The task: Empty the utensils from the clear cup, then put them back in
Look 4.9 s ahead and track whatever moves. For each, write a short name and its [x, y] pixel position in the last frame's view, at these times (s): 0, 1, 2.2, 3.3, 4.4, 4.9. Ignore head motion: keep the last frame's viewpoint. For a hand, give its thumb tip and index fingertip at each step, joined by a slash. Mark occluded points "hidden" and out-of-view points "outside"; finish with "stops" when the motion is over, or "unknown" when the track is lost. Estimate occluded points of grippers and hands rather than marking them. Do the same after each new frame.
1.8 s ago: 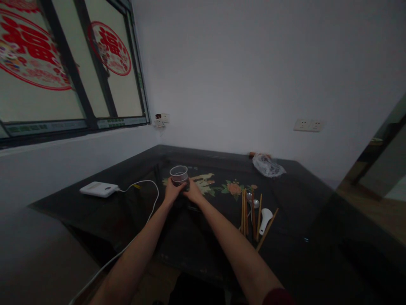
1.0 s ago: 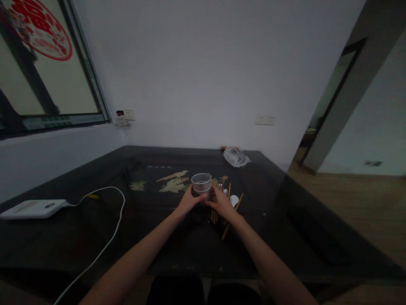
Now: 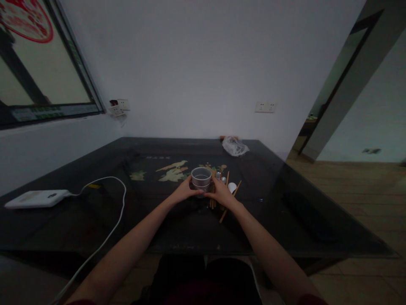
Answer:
left hand: [203, 192]/[200, 176] [204, 194]/[202, 177] [204, 194]/[201, 175] [199, 194]/[200, 178] [182, 167]/[183, 164] [228, 201]/[227, 204]
right hand: [204, 195]/[207, 180] [211, 201]/[209, 185] [205, 193]/[208, 179] [205, 194]/[208, 178] [225, 182]/[226, 180] [223, 186]/[223, 182]

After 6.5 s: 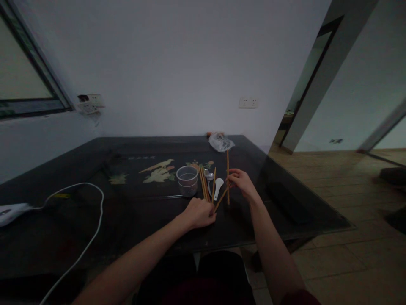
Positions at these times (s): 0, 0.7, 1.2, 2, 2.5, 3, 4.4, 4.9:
wooden chopstick: [228, 178] [227, 172] [225, 172] [215, 175] [200, 175] [202, 174] [201, 175] [198, 142]
wooden chopstick: [221, 198] [218, 176] [221, 174] [213, 175] [197, 175] [200, 174] [199, 175] [197, 142]
left hand: [214, 214]/[209, 216] [212, 192]/[208, 200] [214, 193]/[210, 200] [212, 201]/[208, 203] [201, 196]/[200, 197] [200, 198]/[199, 200] [193, 192]/[186, 176] [192, 192]/[185, 175]
right hand: [227, 177]/[227, 172] [225, 172]/[225, 172] [222, 174]/[223, 172] [212, 177]/[214, 175] [197, 185]/[197, 182] [197, 184]/[197, 180] [198, 176]/[200, 176] [195, 140]/[196, 142]

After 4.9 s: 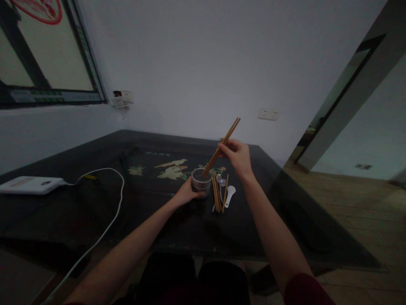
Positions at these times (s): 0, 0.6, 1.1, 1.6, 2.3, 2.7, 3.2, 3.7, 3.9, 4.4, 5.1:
wooden chopstick: [222, 147] [206, 163] stops
wooden chopstick: [221, 147] [205, 163] stops
right hand: [218, 145]/[218, 146] [202, 163]/[204, 163] [202, 163]/[204, 164] [201, 164]/[203, 165] [201, 164]/[202, 166] [201, 164]/[202, 165] [202, 159]/[203, 161] [202, 158]/[203, 158] [218, 155]/[218, 156] [238, 180]/[235, 186] [234, 182]/[232, 188]

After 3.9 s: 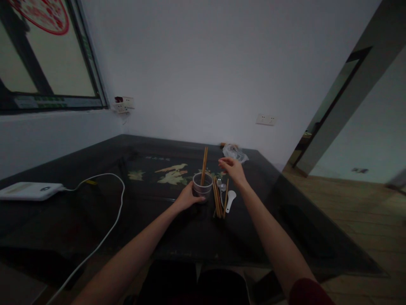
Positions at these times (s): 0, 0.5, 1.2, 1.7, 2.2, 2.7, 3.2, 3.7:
left hand: [204, 199]/[200, 182] [204, 199]/[200, 182] [204, 196]/[199, 181] [190, 177]/[191, 174] [219, 205]/[215, 207] [221, 205]/[213, 206] [219, 205]/[209, 207] [215, 209]/[209, 208]
right hand: [218, 160]/[219, 161] [239, 184]/[236, 190] [235, 186]/[232, 192] [232, 188]/[230, 194] [226, 197]/[225, 200] [222, 202]/[223, 204] stops

